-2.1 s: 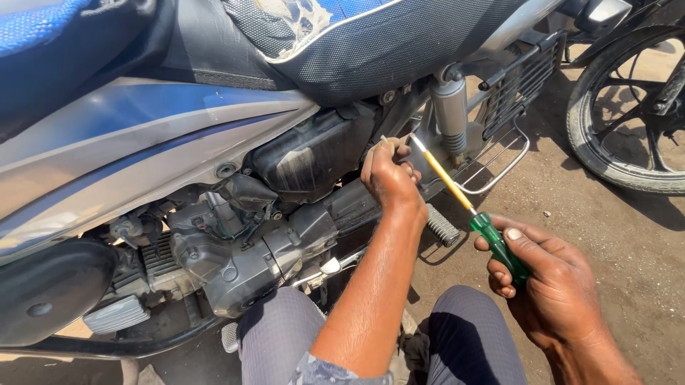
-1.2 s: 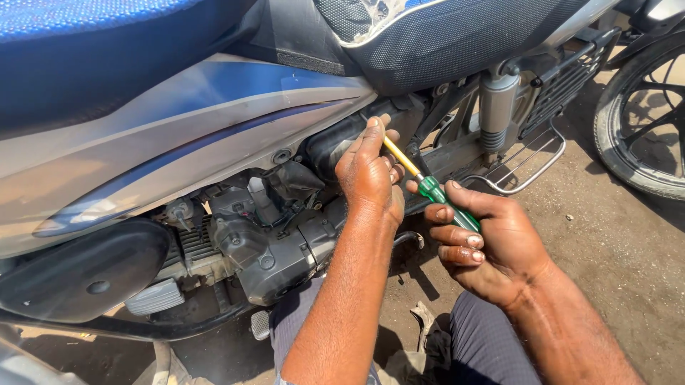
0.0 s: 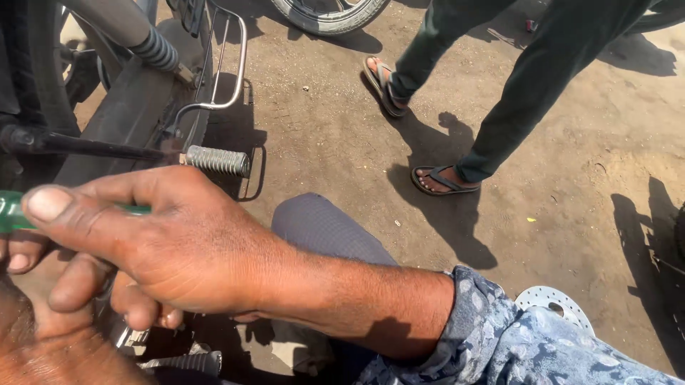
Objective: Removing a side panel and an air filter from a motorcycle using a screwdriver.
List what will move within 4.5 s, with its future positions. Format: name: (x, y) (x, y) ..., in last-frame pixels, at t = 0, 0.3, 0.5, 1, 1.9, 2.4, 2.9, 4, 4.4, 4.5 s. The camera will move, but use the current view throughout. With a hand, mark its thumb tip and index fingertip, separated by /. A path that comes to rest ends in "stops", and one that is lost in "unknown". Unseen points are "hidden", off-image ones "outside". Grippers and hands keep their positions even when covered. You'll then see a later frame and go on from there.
green-handled screwdriver with yellow shaft: (13, 211) (5, 210) outside outside outside outside (23, 207) (17, 198) (28, 202) (35, 203)
left hand: outside/(22, 206) outside outside outside outside outside outside outside outside outside
right hand: (84, 221)/(72, 172) (91, 257)/(48, 181) (61, 244)/(33, 215) (73, 231)/(9, 191) outside outside (112, 230)/(109, 172) (118, 211)/(99, 179) (121, 228)/(73, 174) (113, 212)/(107, 194)

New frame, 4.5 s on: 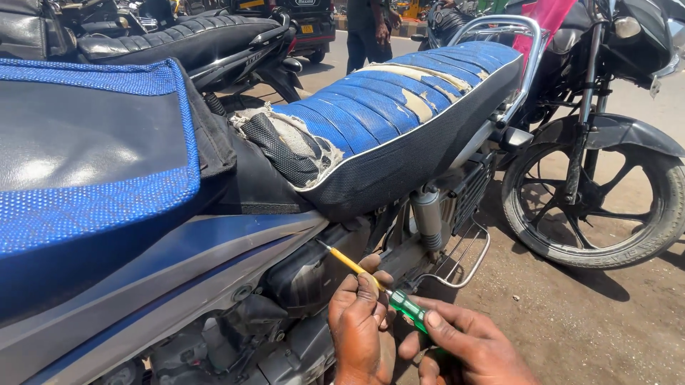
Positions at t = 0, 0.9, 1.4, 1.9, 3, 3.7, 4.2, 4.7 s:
green-handled screwdriver with yellow shaft: (387, 293) (386, 297) (392, 296) (444, 312) (416, 338) (334, 370) (314, 373) (323, 352)
left hand: (364, 270)/(377, 260) (338, 275)/(336, 271) (312, 262)/(310, 265) (311, 266)/(298, 277) (301, 366)/(310, 351) (266, 336)/(287, 324) (258, 323)/(278, 323) (269, 357)/(293, 364)
right hand: (428, 319)/(412, 303) (410, 326)/(410, 304) (424, 304)/(416, 293) (486, 324)/(473, 315) (465, 334)/(446, 335) (371, 381)/(357, 369) (358, 366)/(335, 367) (331, 377)/(326, 359)

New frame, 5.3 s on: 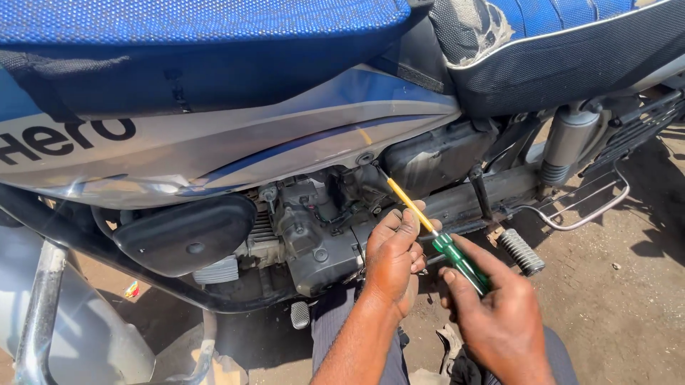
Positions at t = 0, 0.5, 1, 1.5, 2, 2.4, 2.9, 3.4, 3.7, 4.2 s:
green-handled screwdriver with yellow shaft: (435, 233) (440, 237) (445, 234) (434, 236) (441, 229) (452, 223) (460, 222) (462, 224) (508, 242) (515, 309)
left hand: (412, 212)/(427, 209) (416, 205)/(431, 209) (411, 207)/(427, 205) (406, 208)/(424, 204) (374, 183)/(370, 171) (376, 172)/(364, 170) (372, 173)/(374, 157) (373, 169)/(370, 157) stops
right hand: (455, 265)/(450, 243) (458, 267)/(461, 241) (472, 266)/(460, 246) (453, 272)/(455, 240) (460, 245)/(468, 220) (476, 236)/(491, 211) (474, 247)/(500, 215) (468, 253)/(492, 218) (520, 284)/(515, 250) (540, 325)/(541, 309)

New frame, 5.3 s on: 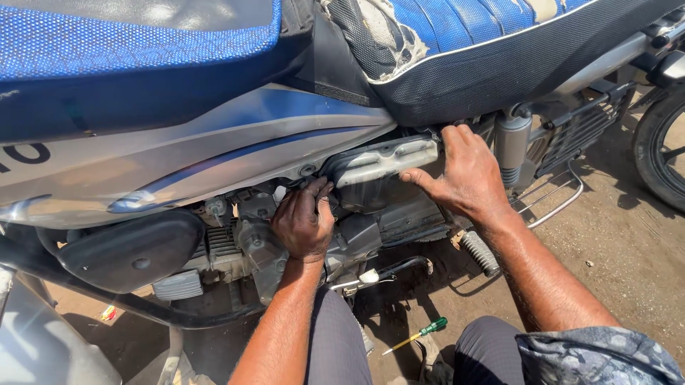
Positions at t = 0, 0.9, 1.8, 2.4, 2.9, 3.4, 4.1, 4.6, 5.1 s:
green-handled screwdriver with yellow shaft: (418, 334) (418, 334) (410, 335) (395, 324) (400, 325) (407, 327) (377, 275) (362, 277) (363, 274)
ribbed folding footpeg: (481, 252) (481, 252) (481, 252) (481, 252) (481, 252) (481, 252) (481, 252) (483, 239) (473, 245)
left hand: (327, 186)/(322, 183) (343, 230)/(356, 231) (347, 226)/(347, 227) (352, 221)/(350, 225) (352, 220)/(348, 225) (351, 216)/(348, 221) (352, 213)/(358, 215) (349, 211)/(353, 211) (347, 209)/(351, 209)
right hand: (401, 179)/(445, 148) (424, 267)/(430, 259) (415, 349)/(411, 333) (397, 328)/(404, 326) (364, 380)/(357, 383) (406, 353)/(408, 341) (401, 286)/(401, 270) (483, 252)/(495, 233) (470, 264)/(491, 244)

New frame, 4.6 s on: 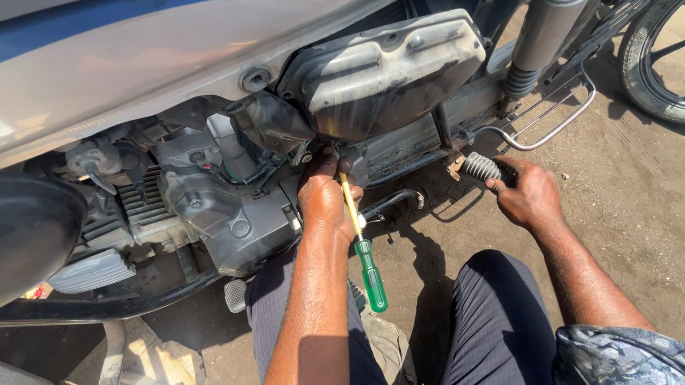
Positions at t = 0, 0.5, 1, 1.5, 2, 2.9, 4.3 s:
green-handled screwdriver with yellow shaft: (359, 237) (360, 233) (372, 226) (383, 225) (385, 224) (379, 223) (388, 213)
left hand: (331, 151)/(336, 151) (328, 148)/(333, 147) (328, 147)/(340, 157) (331, 151)/(335, 151) (338, 151)/(342, 150) (335, 156)/(344, 167) (331, 150)/(342, 162)
right hand: (487, 186)/(500, 162) (473, 201)/(496, 176) (405, 251)/(383, 247) (404, 244)/(382, 243) (413, 242)/(389, 246) (394, 255)/(375, 244) (425, 223)/(402, 217)

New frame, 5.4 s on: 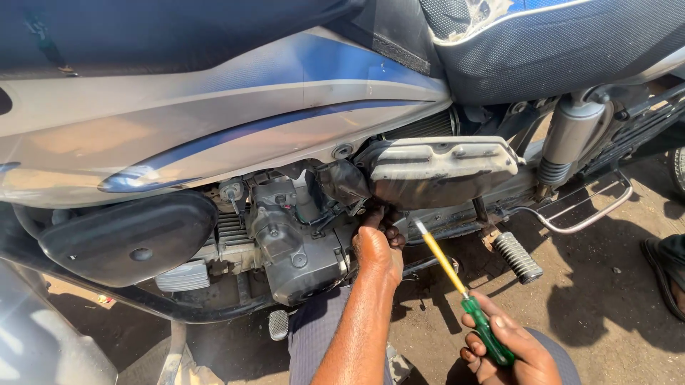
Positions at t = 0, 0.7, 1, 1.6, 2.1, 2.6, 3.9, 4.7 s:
green-handled screwdriver with yellow shaft: (466, 295) (550, 266) (518, 330) (501, 311) (485, 311) (464, 321) hidden (504, 272)
dusty black air filter cover panel: (441, 171) (473, 252) (475, 342) (463, 325) (450, 358) stops
yellow pleated air filter: (420, 127) (420, 127) (420, 127) (420, 127) (420, 127) (420, 127) (565, 244) (453, 268)
perforated metal filter holder: hidden (447, 125) (447, 125) hidden hidden hidden (623, 279) (502, 348)
left hand: (381, 207)/(383, 208) (376, 229)/(388, 227) (384, 258)/(394, 249) (432, 304)/(434, 310) (407, 304)/(407, 313) (425, 289)/(421, 305) (550, 262)/(517, 226) (436, 281)/(459, 277)
right hand: (487, 320)/(476, 299) (506, 281)/(513, 265) (498, 354)/(503, 340) (476, 311)/(476, 311) (464, 310)/(464, 313) (455, 327)/(463, 313) (491, 277)/(512, 248) (530, 339)/(490, 318)

